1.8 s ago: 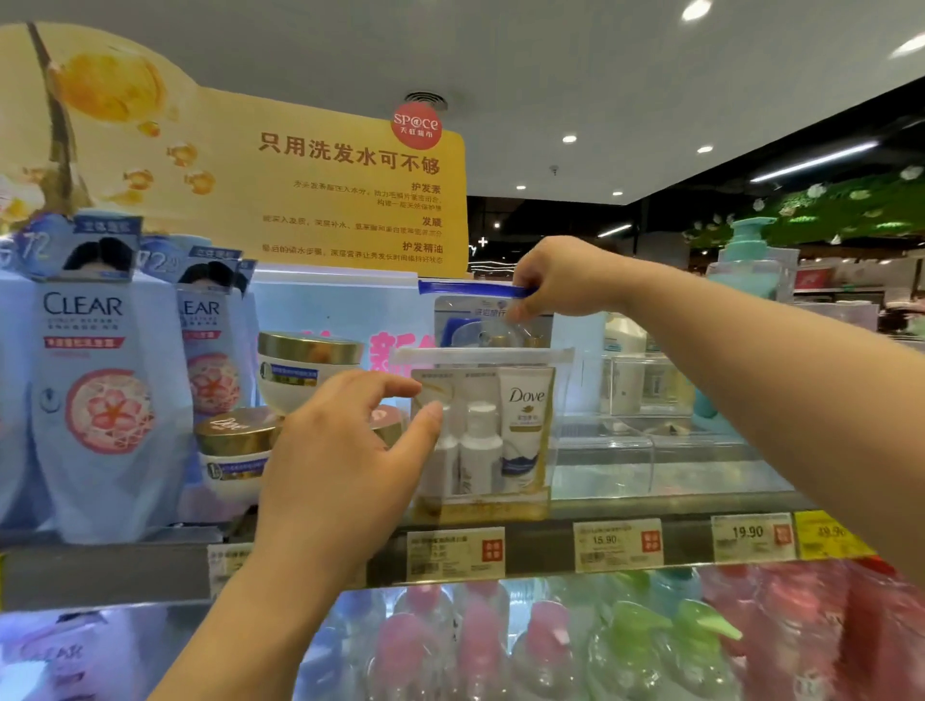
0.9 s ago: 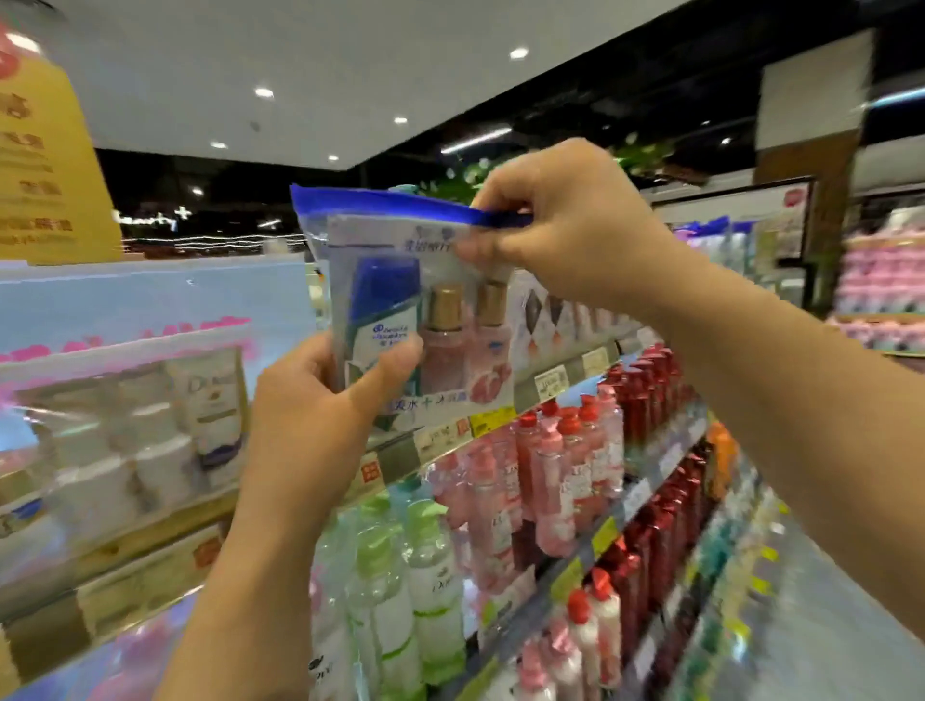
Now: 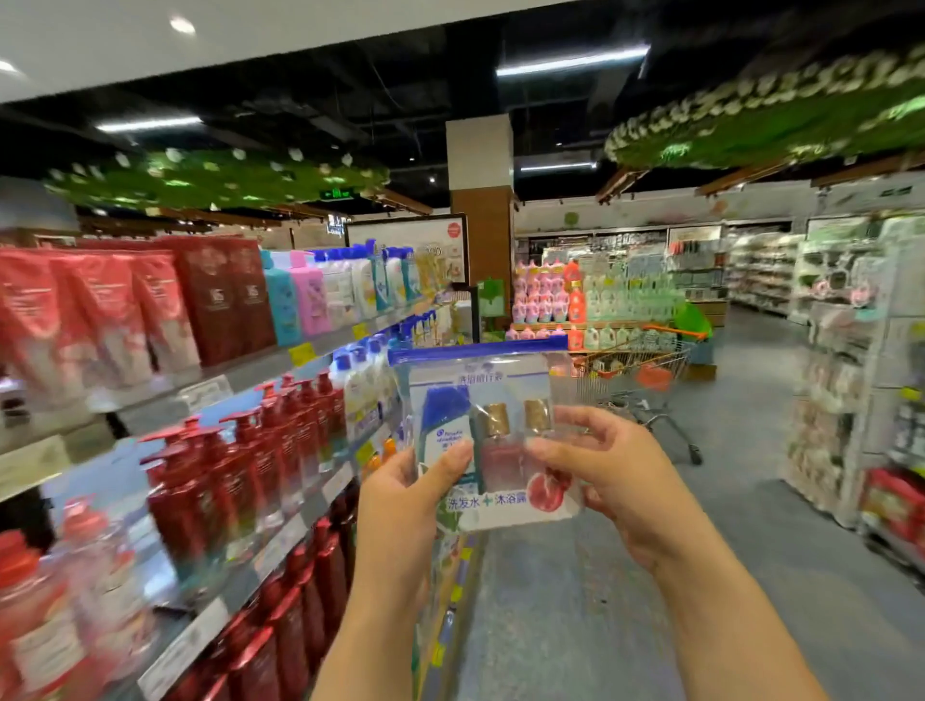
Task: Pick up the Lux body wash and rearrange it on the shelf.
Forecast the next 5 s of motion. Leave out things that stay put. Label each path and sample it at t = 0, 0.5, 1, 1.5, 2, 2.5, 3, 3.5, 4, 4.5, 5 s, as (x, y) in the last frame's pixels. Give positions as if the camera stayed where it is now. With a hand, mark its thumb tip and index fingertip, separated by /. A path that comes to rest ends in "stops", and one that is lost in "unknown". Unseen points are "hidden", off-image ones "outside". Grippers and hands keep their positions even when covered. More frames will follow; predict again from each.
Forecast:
Head & Shoulders travel kit pouch with blue zip: (488, 434) (467, 365) (414, 323) (392, 279) (388, 277) (384, 275) (348, 291) (350, 297) (405, 282) hidden hidden
Dove travel kit pouch: hidden (331, 300) (331, 300) (331, 300) (335, 303) (349, 279) (349, 286) (353, 301) (378, 311) (370, 381) (115, 541)
left hand: (469, 455)/(471, 442) (452, 358)/(447, 352) (409, 321)/(398, 314) (356, 283)/(335, 279) (340, 291)/(315, 279) (357, 271)/(342, 261) (357, 273)/(338, 262) (358, 286)/(340, 276) (385, 297)/(366, 290) (391, 356)/(368, 353) (227, 476)/(72, 575)
right hand: (532, 459)/(539, 417) (480, 364)/(488, 353) (425, 322)/(430, 312) (403, 279)/(401, 273) (398, 277)/(393, 270) (385, 275)/(389, 268) (345, 292)/(344, 283) (351, 298)/(351, 290) (400, 303)/(382, 302) (394, 382)/(365, 377) (195, 507)/(112, 511)

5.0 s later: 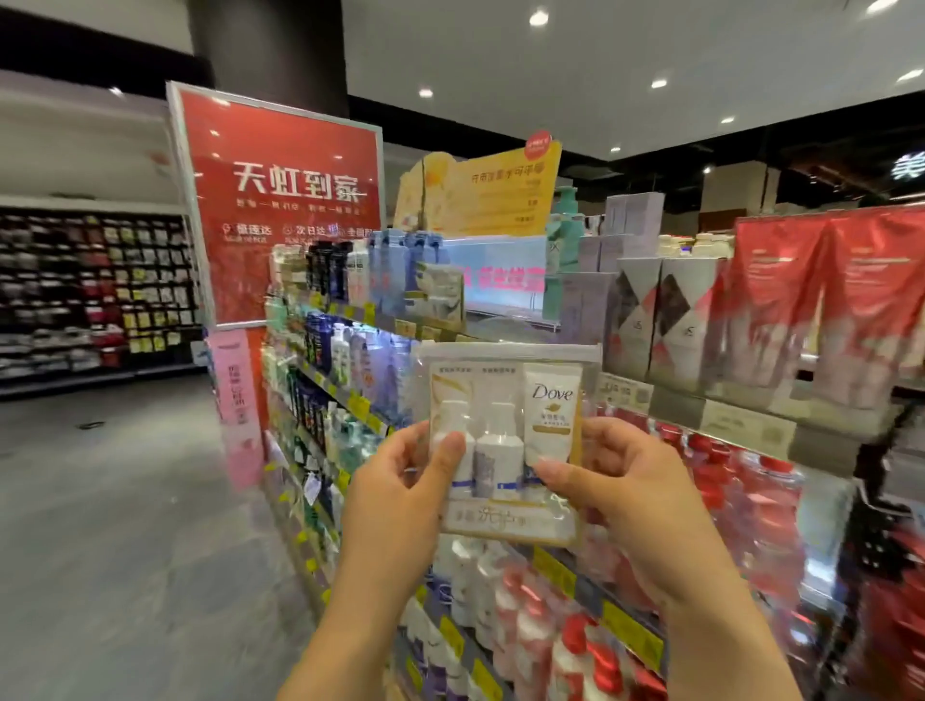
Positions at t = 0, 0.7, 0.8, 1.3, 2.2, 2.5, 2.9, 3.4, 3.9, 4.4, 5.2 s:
Dove travel kit pouch: (506, 441) (454, 307) (493, 264) (523, 251) (509, 268) (501, 265) stops
teal Lux pump bottle: (561, 253) (561, 253) (561, 253) (561, 253) (561, 253) (561, 253) (561, 253) (555, 255) (464, 334) (499, 411) (500, 436)
left hand: (462, 436)/(447, 416) (370, 322)/(375, 319) (378, 319)/(383, 315) (420, 303)/(420, 294) (434, 298)/(437, 282) (427, 298)/(435, 284) (413, 301)/(417, 287) (434, 335)/(437, 330) (472, 405)/(485, 386) (481, 413)/(495, 396) (481, 410)/(495, 393)
right hand: (540, 478)/(548, 436) (444, 298)/(451, 288) (460, 269)/(473, 263) (495, 253)/(497, 243) (494, 292)/(495, 283) (489, 291)/(497, 282) (524, 262)/(548, 246) (532, 277)/(570, 253) (435, 375)/(486, 362) (486, 434)/(511, 418) (485, 459)/(520, 474)

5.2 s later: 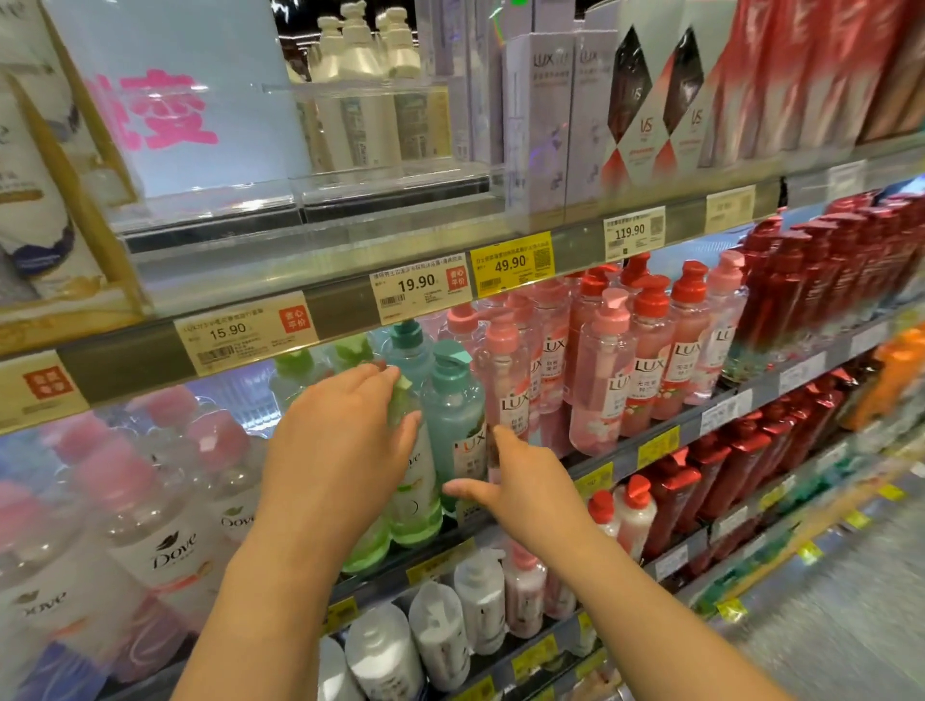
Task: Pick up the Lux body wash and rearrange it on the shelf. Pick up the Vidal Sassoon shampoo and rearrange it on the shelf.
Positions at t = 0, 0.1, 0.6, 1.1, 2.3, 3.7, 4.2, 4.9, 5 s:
pink Lux pump bottle: (715, 330) (715, 330) (715, 330) (715, 330) (747, 355) (594, 383) (643, 350) hidden hidden
left hand: (416, 419)/(390, 373) (425, 431)/(397, 379) (580, 451)/(556, 402) (645, 366)/(587, 364) (538, 339)/(495, 311) (547, 375)/(529, 302) (787, 329)/(749, 307) (829, 326)/(772, 286) (810, 320)/(742, 276)
right hand: (442, 482)/(486, 445) (465, 488)/(497, 449) (619, 401)/(621, 377) (707, 328)/(711, 317) (745, 369)/(695, 299) (566, 381)/(568, 307) (749, 347)/(741, 326) (922, 370)/outside (919, 356)/(923, 348)

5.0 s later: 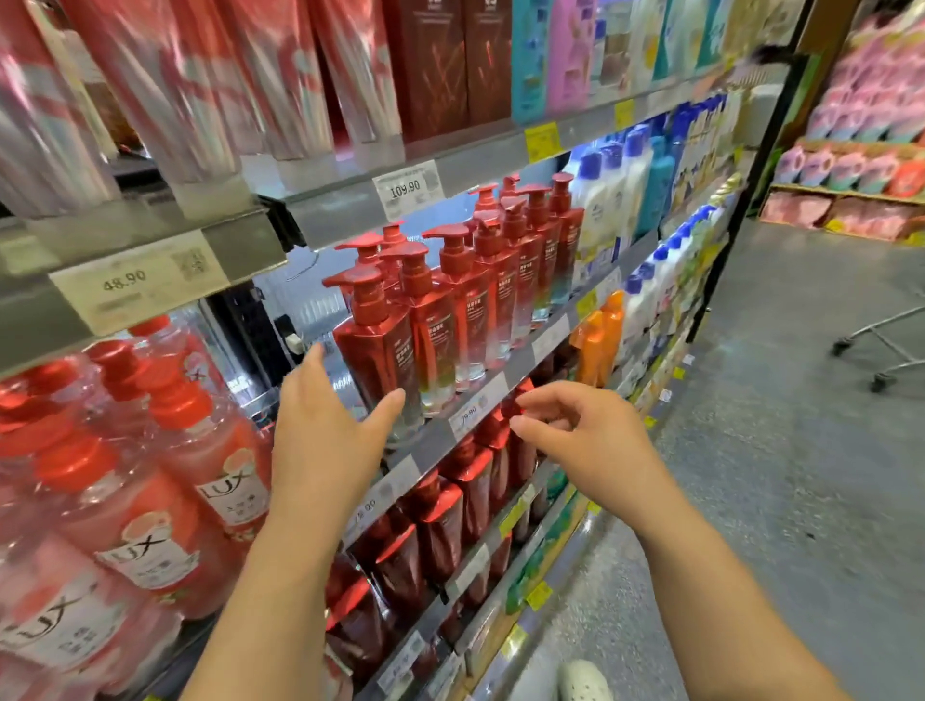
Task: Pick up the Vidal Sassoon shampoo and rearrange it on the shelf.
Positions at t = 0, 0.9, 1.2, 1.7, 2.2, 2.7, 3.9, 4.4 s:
red Vidal Sassoon pump bottle with greenish base: (379, 354) (463, 323) (548, 278) (583, 228) (587, 237) (559, 249) (545, 253) (545, 253)
red Vidal Sassoon pump bottle with yellowish base: (539, 253) (548, 247) (569, 248) (679, 205) (695, 217) (675, 225) (547, 278) (400, 325)
left hand: (401, 389)/(319, 337) (510, 286)/(425, 256) (591, 257)/(534, 220) (625, 217)/(581, 199) (607, 251)/(584, 216) (580, 253)/(547, 230) (538, 318)/(476, 278) (404, 333)/(345, 318)
right hand: (512, 419)/(514, 408) (544, 258)/(536, 224) (560, 265)/(557, 216) (670, 207)/(658, 150) (682, 229)/(659, 178) (660, 244)/(634, 194) (526, 303)/(490, 245) (464, 338)/(458, 327)

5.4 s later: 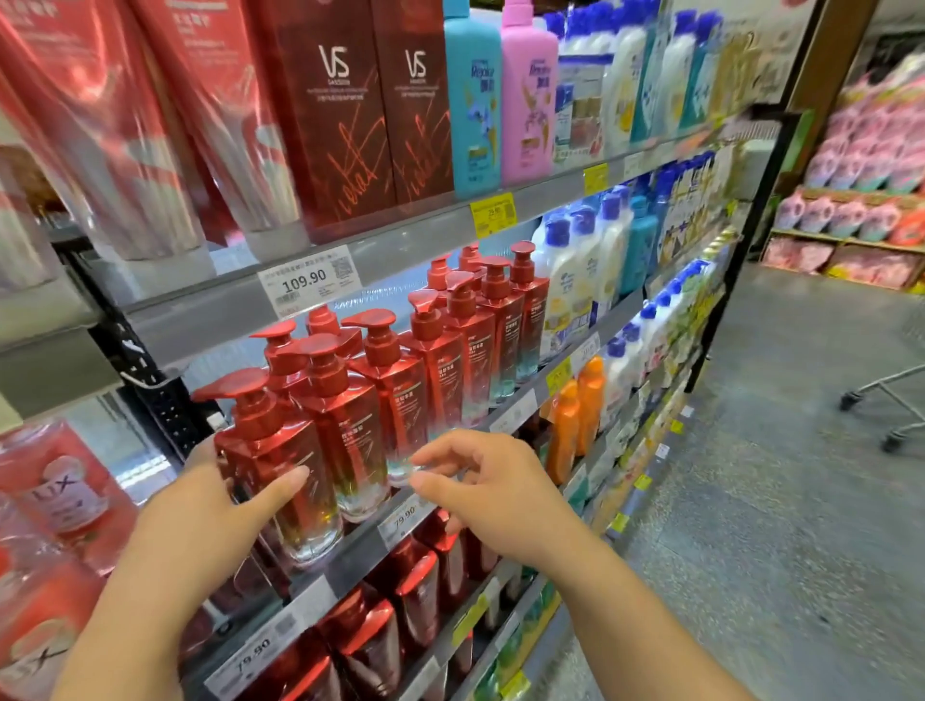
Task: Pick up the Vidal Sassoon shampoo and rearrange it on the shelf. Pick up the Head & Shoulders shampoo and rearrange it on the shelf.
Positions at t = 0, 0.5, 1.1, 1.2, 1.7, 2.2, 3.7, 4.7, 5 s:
red Vidal Sassoon pump bottle with yellowish base: (282, 470) (408, 411) hidden hidden hidden hidden hidden hidden hidden
blue Head & Shoulders pump bottle: hidden hidden (682, 209) (682, 209) (682, 209) (682, 209) (760, 156) (768, 153) (746, 161)
amber pump bottle with blue pump: hidden hidden (662, 215) (662, 215) (662, 215) (662, 215) (707, 186) (724, 168) (749, 135)
left hand: (307, 472)/(245, 454) (645, 414)/(574, 419) (883, 318)/(843, 326) (861, 302)/(829, 310) (778, 203)/(762, 207) (709, 193)/(678, 169) (692, 197)/(663, 192) (682, 203)/(669, 195) (683, 198)/(678, 199)
right hand: (416, 473)/(413, 466) (684, 415)/(677, 409) (892, 344)/(875, 341) (872, 327)/(857, 325) (804, 225)/(792, 218) (702, 187)/(698, 162) (758, 173)/(743, 147) (736, 176)/(720, 154) (709, 188)/(694, 165)

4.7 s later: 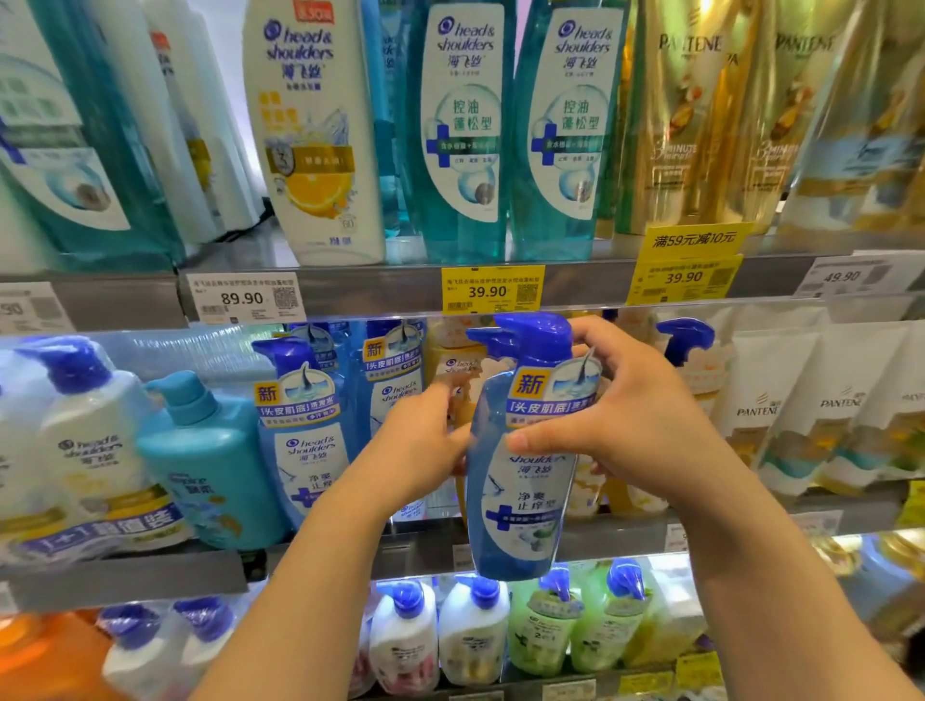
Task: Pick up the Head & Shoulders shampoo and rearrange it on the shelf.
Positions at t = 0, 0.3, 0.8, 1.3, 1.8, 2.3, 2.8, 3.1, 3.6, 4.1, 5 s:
blue Head & Shoulders pump bottle: (523, 451) (385, 434) (320, 437) (217, 342) stops
amber pump bottle with blue pump: (460, 405) (353, 345) stops
teal Head & Shoulders pump bottle: (65, 137) (65, 137) (65, 137) (65, 137) (65, 137) (25, 97) outside (167, 16) (235, 57) (137, 3) (137, 3)
white lemon Head & Shoulders pump bottle: (315, 123) (315, 123) (315, 123) (315, 123) (315, 123) (302, 121) outside outside outside outside (19, 36)
left hand: (474, 426)/(472, 390) (364, 424)/(356, 420) (355, 428)/(353, 366) (289, 376)/(295, 339) outside outside outside outside outside outside (69, 62)/(42, 99)
right hand: (504, 454)/(522, 351) (390, 441)/(429, 349) (365, 432)/(403, 363) (375, 379)/(438, 298) outside outside outside outside outside outside outside

